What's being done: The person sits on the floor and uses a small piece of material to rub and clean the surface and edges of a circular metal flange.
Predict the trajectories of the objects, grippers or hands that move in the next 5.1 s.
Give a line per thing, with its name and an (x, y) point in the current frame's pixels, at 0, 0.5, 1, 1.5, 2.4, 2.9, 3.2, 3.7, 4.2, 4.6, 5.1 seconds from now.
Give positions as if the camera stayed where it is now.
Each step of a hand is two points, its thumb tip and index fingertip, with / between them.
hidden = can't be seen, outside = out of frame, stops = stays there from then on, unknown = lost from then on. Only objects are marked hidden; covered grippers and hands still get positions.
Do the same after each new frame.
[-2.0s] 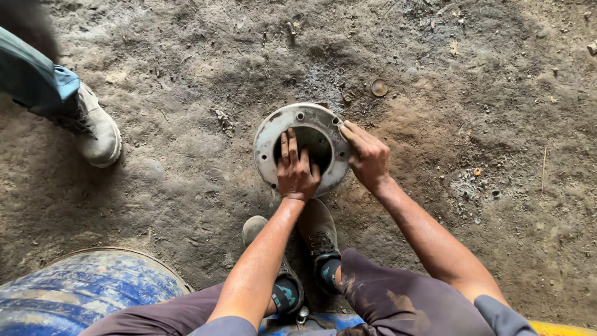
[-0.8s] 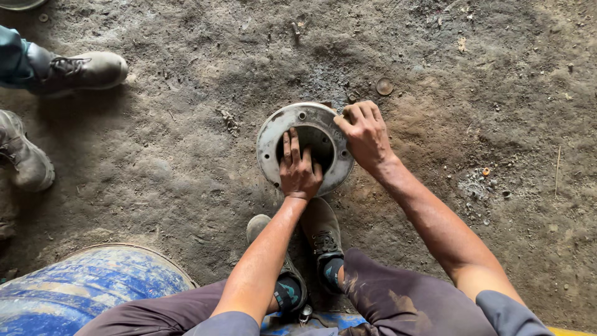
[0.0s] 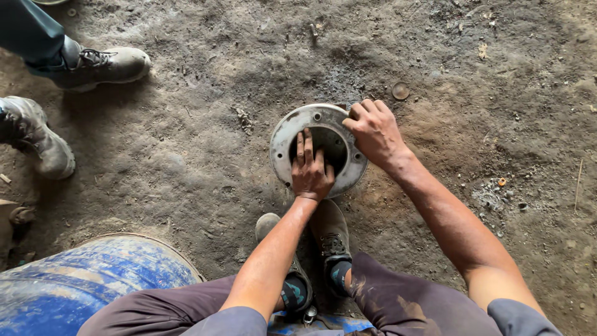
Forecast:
folded piece of brown sandpaper: (353, 116) (372, 114) (359, 121) (373, 118) (363, 159) (347, 144) (327, 136) (326, 105) (337, 122) (345, 135) (346, 136)
left hand: (325, 163)/(320, 151) (325, 163)/(319, 150) (328, 165)/(320, 153) (334, 164)/(328, 153) (331, 163)/(325, 148) (332, 179)/(323, 155) (326, 199)/(322, 181) outside outside (322, 329)/(329, 314) (322, 331)/(330, 317)
right hand: (355, 125)/(348, 122) (371, 112)/(364, 107) (357, 123)/(352, 112) (363, 122)/(370, 122) (365, 160)/(370, 163) (344, 145)/(346, 137) (326, 131)/(326, 127) (329, 102)/(327, 105) (346, 130)/(346, 128) (336, 141)/(341, 139) (339, 142)/(343, 139)

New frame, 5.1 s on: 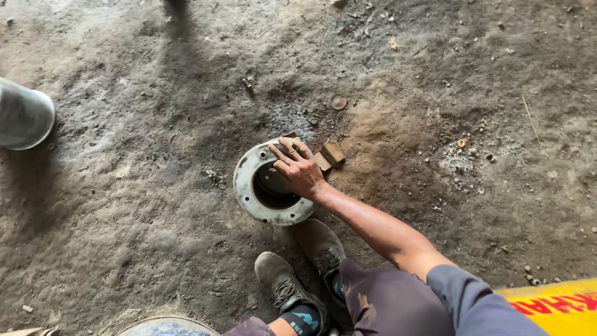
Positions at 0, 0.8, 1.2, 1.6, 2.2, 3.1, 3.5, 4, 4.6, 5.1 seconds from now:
folded piece of brown sandpaper: (282, 162) (288, 151) outside outside outside outside outside outside outside outside
right hand: (277, 169)/(280, 166) (284, 159)/(278, 154) outside outside outside outside outside outside outside outside

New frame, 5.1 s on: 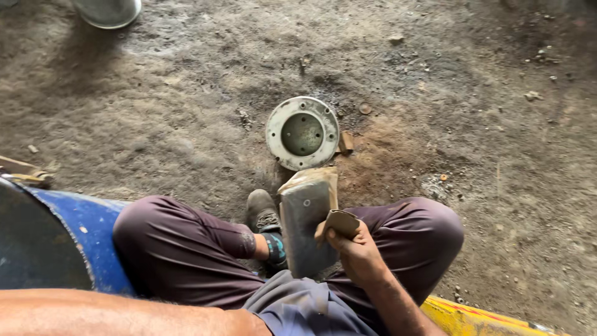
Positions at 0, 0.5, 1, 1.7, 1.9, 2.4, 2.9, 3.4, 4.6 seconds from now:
folded piece of brown sandpaper: (340, 224) (342, 221) (341, 219) (342, 219) (353, 214) (403, 205) (298, 325) outside (274, 213)
phone in a clear plastic pouch: (308, 222) (313, 221) (311, 217) (310, 218) (320, 212) (371, 159) (251, 269) (240, 335) (268, 335)
left hand: (270, 326)/(261, 323) (261, 332)/(250, 328) outside/(263, 334) (276, 330)/(269, 324) (257, 327)/(245, 318) (263, 290)/(264, 287) (236, 318)/(247, 285) outside/(255, 319) (250, 298)/(259, 291)
right hand: (329, 233)/(326, 230) (331, 227)/(326, 231) (331, 225)/(325, 228) (333, 225)/(325, 229) (345, 220)/(335, 222) (384, 215)/(387, 205) outside outside (269, 220)/(263, 226)

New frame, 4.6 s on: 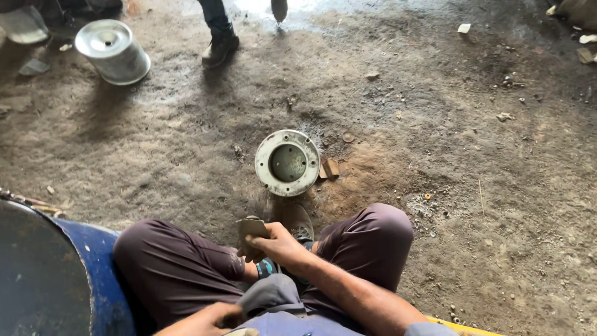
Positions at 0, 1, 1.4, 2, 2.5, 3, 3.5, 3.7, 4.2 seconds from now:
folded piece of brown sandpaper: (252, 233) (265, 214) (267, 211) (275, 206) (329, 168) (316, 160) (287, 144) (296, 137) (290, 160)
left hand: (236, 325)/(246, 318) (253, 295)/(253, 289) (244, 306)/(238, 305) (244, 296)/(253, 286) (258, 291)/(259, 291) (257, 284)/(259, 278) (288, 199)/(287, 186) (291, 177)/(285, 160) (288, 178)/(284, 163)
right hand: (246, 239)/(242, 246) (261, 216)/(255, 224) (262, 212)/(256, 219) (271, 209)/(267, 210) (329, 167)/(337, 167) (312, 164)/(318, 153) (289, 150)/(289, 137) (294, 141)/(292, 132) (293, 163)/(290, 153)

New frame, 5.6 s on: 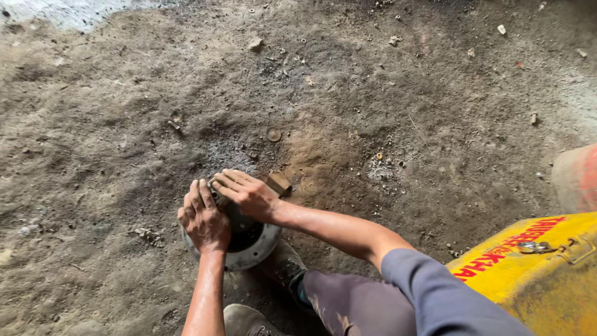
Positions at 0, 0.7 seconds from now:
folded piece of brown sandpaper: (219, 192) (238, 190)
right hand: (232, 195)/(219, 181) (247, 200)/(231, 189)

